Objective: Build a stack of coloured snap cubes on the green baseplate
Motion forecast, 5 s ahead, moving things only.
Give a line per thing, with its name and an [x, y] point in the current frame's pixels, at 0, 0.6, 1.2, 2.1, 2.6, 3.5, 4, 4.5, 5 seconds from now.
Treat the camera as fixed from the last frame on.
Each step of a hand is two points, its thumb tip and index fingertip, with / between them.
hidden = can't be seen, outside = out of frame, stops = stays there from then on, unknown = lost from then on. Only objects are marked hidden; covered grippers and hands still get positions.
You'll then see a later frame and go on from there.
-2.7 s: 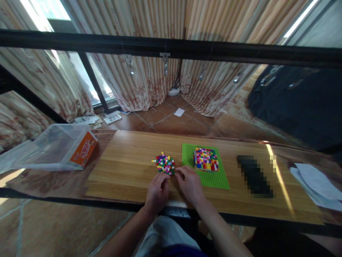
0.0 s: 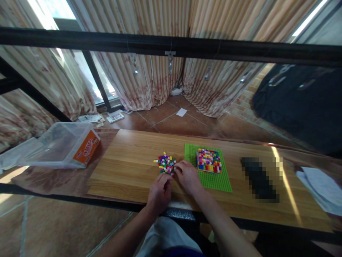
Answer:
small snap cube: [175, 167] [175, 170] [209, 165] [208, 163] [210, 163] [208, 165] [209, 163] hidden hidden
right hand: [176, 169]/[173, 169] [178, 172]/[174, 174] [211, 167]/[206, 164] [209, 163]/[209, 160] [211, 164]/[211, 161] [209, 165]/[208, 165] [211, 162]/[209, 166] [207, 160]/[206, 164] [203, 165]/[202, 165]

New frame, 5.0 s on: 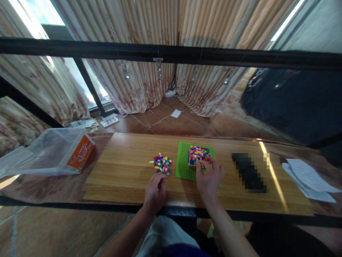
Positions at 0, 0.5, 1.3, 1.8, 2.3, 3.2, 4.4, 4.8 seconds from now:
small snap cube: hidden [170, 171] [199, 160] [199, 159] hidden hidden hidden hidden
right hand: [197, 162]/[196, 162] [172, 172]/[170, 173] [201, 161]/[200, 159] [200, 159]/[201, 159] [192, 166]/[190, 165] [204, 162]/[201, 161] [203, 158]/[202, 158] [193, 165]/[190, 163]

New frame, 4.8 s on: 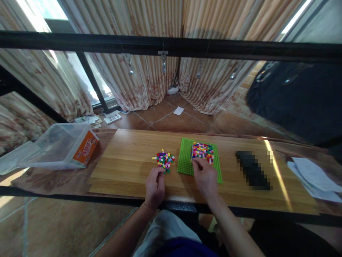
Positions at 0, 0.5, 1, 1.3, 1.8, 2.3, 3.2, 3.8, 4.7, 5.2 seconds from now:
green snap cube: [168, 171] [166, 171] [199, 161] [206, 158] [205, 156] [206, 156] hidden hidden hidden hidden
red snap cube: hidden hidden hidden hidden hidden hidden [167, 168] [210, 158] [207, 157] hidden
right hand: [195, 163]/[192, 161] [168, 173]/[169, 172] [200, 164]/[196, 162] [208, 159]/[205, 158] [206, 155]/[205, 156] [205, 156]/[206, 156] [168, 170]/[166, 170] [211, 160]/[208, 159] [207, 157]/[207, 154] [206, 161]/[205, 159]

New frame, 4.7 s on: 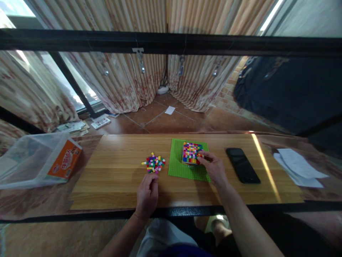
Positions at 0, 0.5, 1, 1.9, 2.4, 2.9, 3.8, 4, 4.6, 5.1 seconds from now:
small snap cube: hidden hidden [154, 176] [201, 158] [200, 157] hidden hidden hidden hidden hidden
white snap cube: hidden hidden hidden hidden hidden hidden [158, 171] [159, 169] [202, 158] [201, 158]
left hand: [155, 180]/[159, 180] [151, 180]/[155, 179] [147, 178]/[151, 177] [153, 179]/[155, 178] [154, 179]/[157, 178] stops
right hand: [198, 157]/[199, 153] [196, 163]/[195, 160] [156, 178]/[157, 176] [202, 158]/[201, 157] [199, 158]/[200, 156] [203, 160]/[204, 156] [159, 172]/[159, 172] [159, 171]/[158, 174] [205, 158]/[202, 158] [203, 160]/[200, 157]

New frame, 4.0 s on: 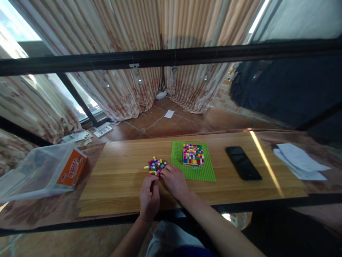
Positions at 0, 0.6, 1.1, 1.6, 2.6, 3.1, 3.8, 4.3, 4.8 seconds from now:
white snap cube: [161, 172] [202, 159] [201, 159] [202, 157] hidden hidden hidden hidden hidden
red snap cube: hidden hidden hidden hidden hidden [165, 166] [205, 159] stops
right hand: [161, 174]/[160, 177] [205, 158]/[202, 158] [203, 160]/[201, 158] [202, 157]/[202, 156] [174, 168]/[170, 168] [166, 166]/[165, 169] [207, 160]/[204, 159] [207, 159]/[205, 154] [202, 156]/[202, 156]

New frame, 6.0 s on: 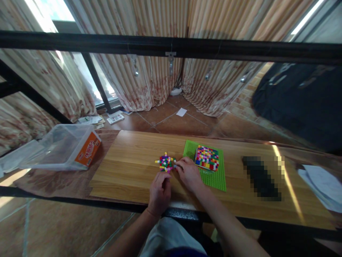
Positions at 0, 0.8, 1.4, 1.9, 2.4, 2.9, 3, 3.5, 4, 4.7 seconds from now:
pale snap cube: [176, 164] [193, 167] [217, 166] [217, 167] [216, 166] [215, 165] [216, 166] hidden hidden hidden
left hand: [168, 179]/[173, 181] [168, 179]/[172, 178] [169, 179]/[172, 179] [169, 179]/[172, 179] [169, 179]/[172, 179] [169, 179]/[172, 179] [170, 179]/[172, 179] [163, 166]/[166, 162] [173, 156]/[175, 157] [215, 167]/[216, 167]
right hand: [177, 166]/[174, 166] [196, 169]/[192, 164] [220, 166]/[216, 166] [219, 167]/[217, 172] [218, 166]/[218, 174] [218, 165]/[217, 173] [218, 166]/[217, 174] [252, 186]/[250, 183] [258, 181]/[272, 177] [258, 180]/[267, 174]

